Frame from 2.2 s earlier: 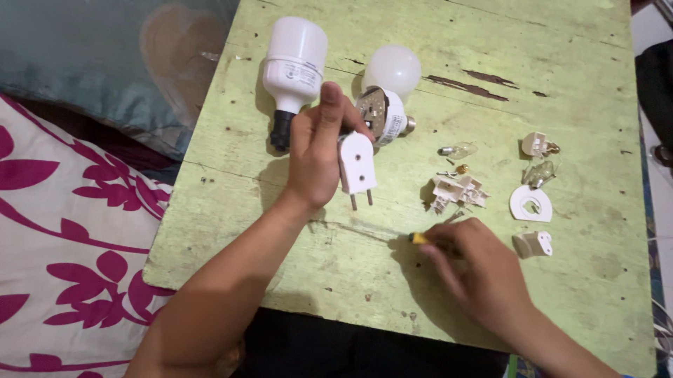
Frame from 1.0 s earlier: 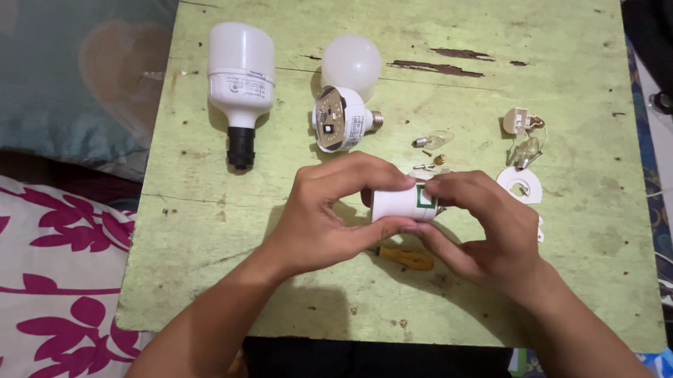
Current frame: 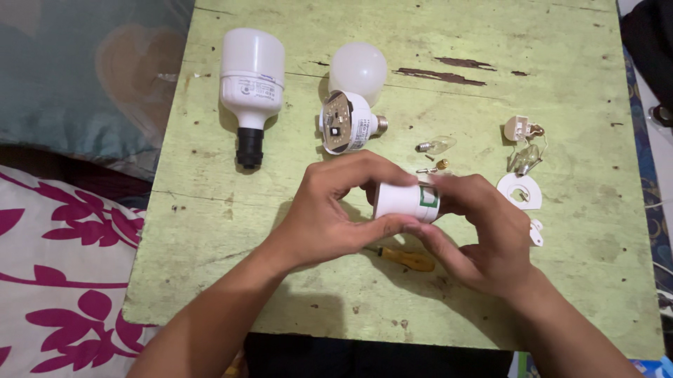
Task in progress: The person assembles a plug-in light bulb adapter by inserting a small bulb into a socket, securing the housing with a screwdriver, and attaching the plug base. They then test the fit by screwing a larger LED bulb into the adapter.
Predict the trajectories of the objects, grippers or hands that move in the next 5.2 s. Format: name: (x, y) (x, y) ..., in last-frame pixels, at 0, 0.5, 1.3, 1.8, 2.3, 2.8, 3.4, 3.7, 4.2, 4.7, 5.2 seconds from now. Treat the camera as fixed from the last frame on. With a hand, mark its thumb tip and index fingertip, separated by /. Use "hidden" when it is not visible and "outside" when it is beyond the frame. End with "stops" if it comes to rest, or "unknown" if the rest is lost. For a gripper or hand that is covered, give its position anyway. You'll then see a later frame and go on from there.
white plug-in socket adapter: (407, 202) (317, 130) (346, 147) (336, 162) (280, 137) (296, 138) (315, 151) (321, 156) (332, 172) (328, 157) (323, 143)
LED bulb body with metal screw base: (349, 123) (349, 123) (498, 108) (404, 126) (338, 92) (361, 100) (372, 116) (377, 123) (380, 137) (385, 132) (378, 118)
frosted white bulb cover: (359, 69) (359, 69) (359, 69) (359, 69) (359, 69) (427, 53) (435, 92) (435, 101) (427, 97) (446, 106) (441, 92)
left hand: (410, 227)/(412, 183) (350, 145)/(321, 102) (365, 171)/(347, 119) (379, 190)/(365, 127) (321, 143)/(302, 100) (343, 146)/(323, 103) (360, 155)/(342, 117) (363, 161)/(347, 126) (365, 171)/(366, 149) (360, 174)/(326, 114) (359, 163)/(324, 109)
right hand: (416, 223)/(437, 177) (387, 169)/(399, 105) (506, 163)/(574, 83) (418, 190)/(457, 77) (366, 65)/outside (432, 90)/(460, 1) (433, 135)/(478, 50) (431, 139)/(469, 59) (441, 142)/(462, 55) (456, 146)/(483, 56) (497, 119)/(491, 59)

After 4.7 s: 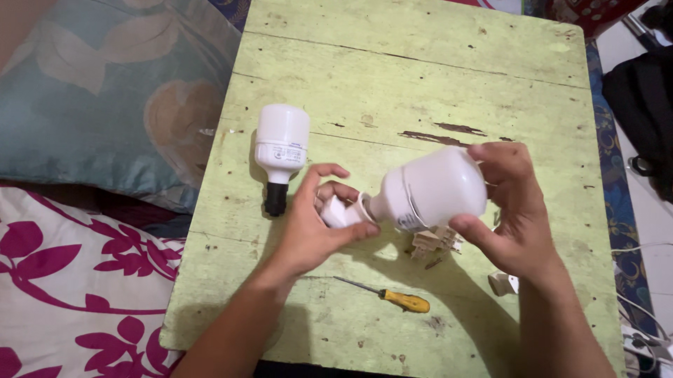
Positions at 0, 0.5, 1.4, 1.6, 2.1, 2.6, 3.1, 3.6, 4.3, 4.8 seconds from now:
frosted white bulb cover: (444, 186) (438, 183) (446, 187) (442, 186) (447, 180) (443, 187) (446, 199) (440, 200) (449, 193) (448, 197)
left hand: (372, 229)/(345, 175) (371, 219)/(344, 173) (375, 225)/(349, 180) (374, 225)/(350, 183) (378, 228)/(354, 181) (378, 225)/(353, 177) (374, 231)/(353, 183) (371, 228)/(349, 185) (377, 236)/(358, 187) (378, 231)/(359, 184)
right hand: (451, 218)/(472, 152) (483, 203)/(477, 158) (454, 197)/(481, 153) (451, 193)/(475, 141) (478, 186)/(466, 138) (457, 198)/(460, 145) (489, 222)/(473, 169) (478, 220)/(464, 163) (487, 190)/(486, 164) (492, 187)/(482, 162)

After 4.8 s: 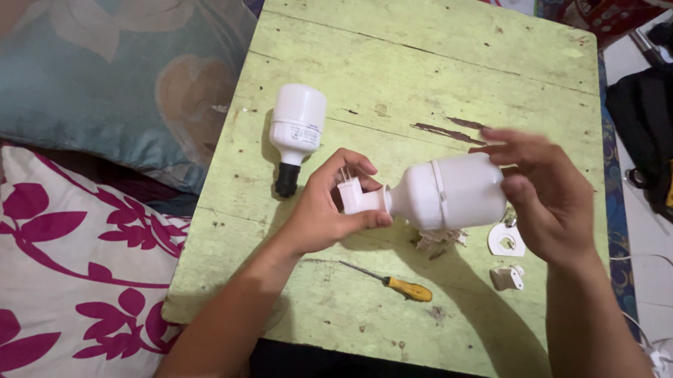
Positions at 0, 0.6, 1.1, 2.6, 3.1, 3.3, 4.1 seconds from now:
LED bulb body with metal screw base: (421, 196) (425, 208) (428, 203) (372, 156) (368, 152) stops
frosted white bulb cover: (471, 190) (480, 209) (478, 194) (380, 124) (378, 117) stops
left hand: (390, 222)/(373, 175) (387, 219)/(379, 183) (398, 223)/(375, 195) (303, 127)/(269, 97) (303, 124)/(270, 98) (317, 134)/(297, 115) (461, 223)/(470, 200)
right hand: (512, 185)/(501, 160) (494, 215)/(498, 141) (465, 213)/(481, 148) (359, 171)/(415, 100) (411, 170)/(444, 128) (447, 216)/(453, 207) (533, 204)/(543, 199)

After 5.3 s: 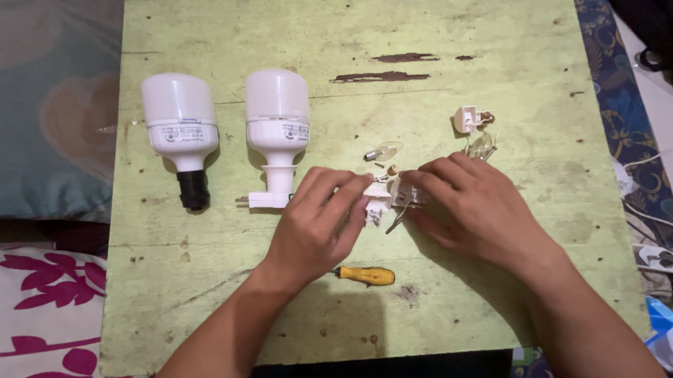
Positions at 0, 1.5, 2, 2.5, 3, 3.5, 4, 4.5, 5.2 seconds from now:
white plastic plug housing half: (377, 197) (381, 204) (383, 216) (386, 222) (378, 213) (379, 216) (371, 217) (384, 224) (385, 235)
white plastic plug housing half with wire: (408, 193) (413, 195) (417, 196) (424, 193) (443, 177) (454, 180) (436, 223) (450, 221) (429, 247)
left hand: (362, 200)/(369, 176) (372, 222)/(372, 187) (345, 222)/(386, 192) (351, 223)/(391, 197) (388, 235)/(378, 193) (391, 239)/(380, 189) (385, 242)/(375, 189) (387, 258)/(387, 203) (380, 264)/(391, 211)
right hand: (414, 216)/(407, 178) (414, 219)/(402, 177) (420, 217)/(409, 177) (427, 214)/(412, 173) (437, 194)/(442, 153) (461, 204)/(455, 155) (448, 247)/(438, 202) (470, 232)/(443, 202) (442, 266)/(428, 220)

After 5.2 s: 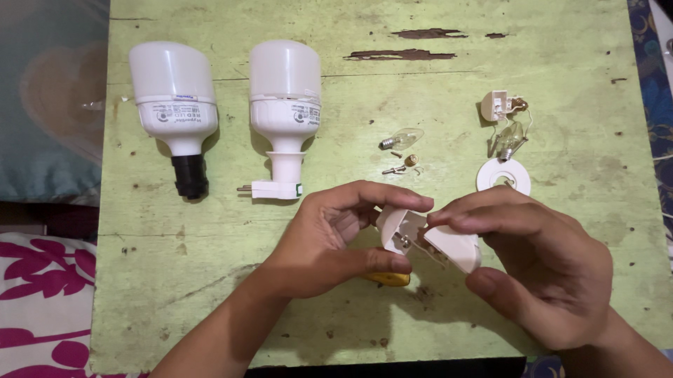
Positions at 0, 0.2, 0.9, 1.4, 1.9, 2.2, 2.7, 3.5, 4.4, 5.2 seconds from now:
white plastic plug housing half: (399, 228) (397, 228) (399, 226) (396, 223) (385, 231) (378, 232) (373, 228) (385, 195) (380, 195) (368, 190)
white plastic plug housing half with wire: (454, 248) (452, 247) (438, 248) (435, 231) (417, 242) (412, 255) (392, 250) (385, 242) (379, 242) (367, 235)
left hand: (402, 268)/(415, 207) (402, 269)/(415, 208) (399, 262)/(413, 205) (396, 254)/(409, 202) (385, 244)/(402, 211) (377, 232)/(387, 210) (364, 224)/(380, 204) (373, 210)/(390, 178) (369, 216)/(378, 184) (359, 204)/(362, 175)
right hand: (476, 274)/(463, 221) (470, 271)/(455, 220) (438, 277)/(445, 247) (441, 256)/(453, 232) (412, 273)/(430, 233) (404, 268)/(424, 244) (413, 277)/(438, 205) (425, 227)/(420, 212) (421, 230)/(412, 213) (405, 204)/(397, 176)

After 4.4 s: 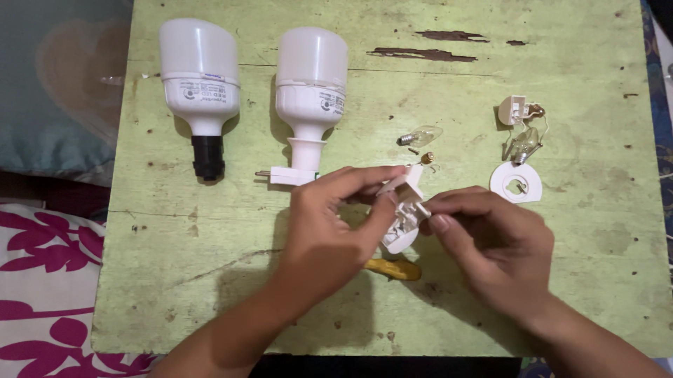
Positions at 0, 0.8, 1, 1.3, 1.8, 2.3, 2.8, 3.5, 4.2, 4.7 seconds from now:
white plastic plug housing half: (404, 185) (391, 180) (393, 180) (390, 178) (395, 185) (402, 190) (416, 198) stops
white plastic plug housing half with wire: (401, 231) (388, 224) (391, 225) (390, 222) (395, 230) (399, 239) (409, 249) stops
metal plug pin with wire: (413, 165) (413, 165) (417, 172) (423, 184) (432, 200) (426, 200) (434, 195) (431, 200) stops
left hand: (392, 205)/(402, 174) (382, 192)/(386, 164) (383, 194)/(387, 165) (381, 192)/(383, 164) (389, 203)/(390, 174) (396, 207)/(396, 183) (409, 210)/(410, 186) (409, 207)/(410, 187) (411, 212)/(409, 184) (409, 206)/(406, 183)
right hand: (442, 222)/(434, 205) (424, 197)/(419, 169) (419, 201)/(419, 183) (428, 197)/(434, 186) (446, 201)/(453, 185) (434, 209)/(442, 199) (442, 200)/(447, 193) (443, 215)/(445, 203) (444, 217)/(450, 208) (443, 215)/(450, 210)

